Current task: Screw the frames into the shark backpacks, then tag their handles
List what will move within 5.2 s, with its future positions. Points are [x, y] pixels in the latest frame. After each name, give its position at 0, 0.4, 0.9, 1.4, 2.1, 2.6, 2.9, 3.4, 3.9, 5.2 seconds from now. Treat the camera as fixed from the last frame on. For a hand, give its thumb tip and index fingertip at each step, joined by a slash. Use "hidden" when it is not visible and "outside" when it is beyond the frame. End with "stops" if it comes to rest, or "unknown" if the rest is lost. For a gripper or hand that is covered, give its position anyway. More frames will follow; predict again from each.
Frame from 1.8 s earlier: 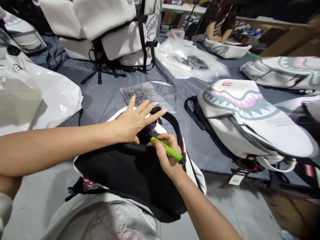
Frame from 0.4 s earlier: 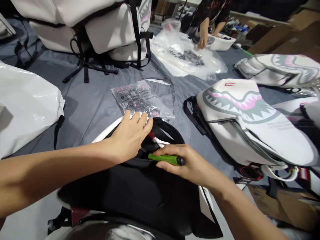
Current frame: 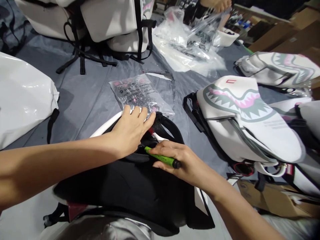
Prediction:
green screwdriver: [162, 157] [159, 159] [158, 159] [160, 159] [158, 157] [158, 156] [155, 160] [148, 156] [147, 159] [138, 152]
white shark backpack with black back: [135, 180] [134, 180] [132, 179] [133, 179] [132, 177] [134, 180] [135, 186] [144, 188] [146, 187] [137, 182]
left hand: [140, 138]/[154, 112] [141, 136]/[153, 112] [142, 135]/[153, 113] [142, 135]/[153, 113] [141, 136]/[152, 113] [140, 137]/[151, 114] [127, 146]/[149, 112] [118, 138]/[146, 113] [111, 135]/[144, 108] [112, 130]/[141, 108]
right hand: [154, 164]/[146, 154] [151, 161]/[144, 157] [151, 159]/[143, 155] [152, 159]/[145, 154] [151, 158]/[146, 152] [148, 157]/[144, 151] [145, 159]/[143, 150] [141, 156]/[139, 149] [140, 158]/[137, 150] [130, 151]/[126, 144]

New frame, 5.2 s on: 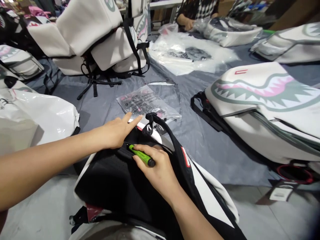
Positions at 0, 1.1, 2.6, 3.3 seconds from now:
green screwdriver: [141, 155] [141, 154] [175, 123] [149, 150]
white shark backpack with black back: [145, 185] [145, 184] [146, 184] [132, 199]
left hand: [119, 138]/[141, 116] [120, 137]/[141, 117] [109, 140]/[133, 119] [115, 140]/[120, 115]
right hand: [134, 155]/[130, 148] [133, 152]/[130, 146] [172, 127]/[173, 126] [154, 153]/[140, 148]

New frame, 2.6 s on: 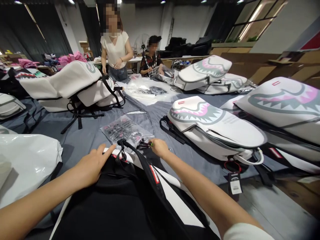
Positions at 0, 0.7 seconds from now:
green screwdriver: [150, 143] [128, 168]
white shark backpack with black back: [130, 203] [117, 220]
left hand: [95, 168]/[114, 145] [99, 166]/[103, 143]
right hand: [148, 146]/[149, 145] [131, 170]/[121, 168]

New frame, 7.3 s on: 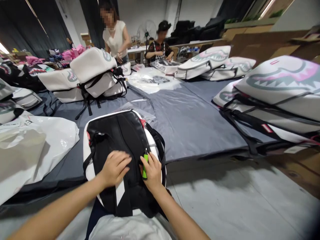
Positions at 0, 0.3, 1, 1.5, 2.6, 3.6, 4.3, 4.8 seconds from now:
green screwdriver: [145, 165] [147, 169] [159, 142] [156, 142] [154, 139] [155, 140] [160, 146] [173, 174]
white shark backpack with black back: [122, 160] [123, 164] [122, 155] [116, 149] [112, 148] [113, 149] [121, 159] [136, 176]
left hand: [128, 168]/[132, 160] [149, 143]/[141, 138] [141, 146]/[138, 137] [141, 145]/[138, 142] [140, 144]/[138, 143] [140, 144]/[138, 142] [138, 147]/[135, 141] [139, 161]/[130, 156]
right hand: [144, 165]/[142, 158] [145, 166]/[143, 160] [153, 142]/[152, 143] [147, 139]/[148, 142] [145, 137]/[146, 140] [147, 138]/[148, 141] [148, 143]/[149, 143] [150, 157]/[148, 150]

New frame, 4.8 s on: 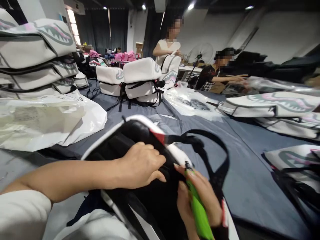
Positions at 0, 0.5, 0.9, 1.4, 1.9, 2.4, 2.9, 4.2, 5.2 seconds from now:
green screwdriver: [198, 210] [155, 166] [161, 180] [174, 170] [165, 161] [161, 161] stops
white shark backpack with black back: [153, 187] [141, 185] [149, 195] [150, 184] [145, 178] [143, 175] [142, 173] [141, 173] [147, 179]
left hand: [162, 175]/[154, 165] [145, 146]/[152, 132] [149, 151]/[160, 134] [150, 156]/[168, 137] [152, 152]/[164, 136] [151, 150]/[163, 136] [151, 150]/[163, 137] [150, 148]/[161, 137] [143, 152]/[159, 133]
right hand: [173, 177]/[175, 169] [152, 157]/[152, 149] [153, 171]/[153, 162] [166, 165]/[166, 157] [157, 161]/[155, 159] [155, 160]/[153, 156] [154, 162]/[153, 156] [155, 160]/[148, 155] [154, 158]/[151, 151]

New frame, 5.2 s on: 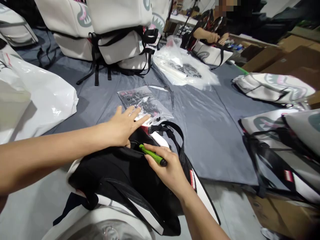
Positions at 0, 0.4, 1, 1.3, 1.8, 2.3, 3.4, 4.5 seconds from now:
green screwdriver: [153, 155] [141, 151] [138, 160] [135, 157] [129, 157] [115, 152] [113, 147] [115, 144]
white shark backpack with black back: [138, 180] [145, 183] [150, 187] [153, 187] [150, 177] [142, 173] [139, 169] [139, 165]
left hand: [130, 144]/[150, 117] [120, 139]/[144, 115] [117, 134]/[140, 112] [115, 134]/[139, 111] [109, 135]/[122, 110] [102, 135]/[113, 112] [102, 133]/[112, 112] [103, 131]/[113, 113]
right hand: [146, 154]/[141, 145] [135, 152]/[132, 143] [133, 160]/[129, 153] [129, 158]/[127, 150] [123, 155]/[121, 146] [111, 154]/[106, 146] [111, 149]/[104, 141] [114, 146]/[107, 143]

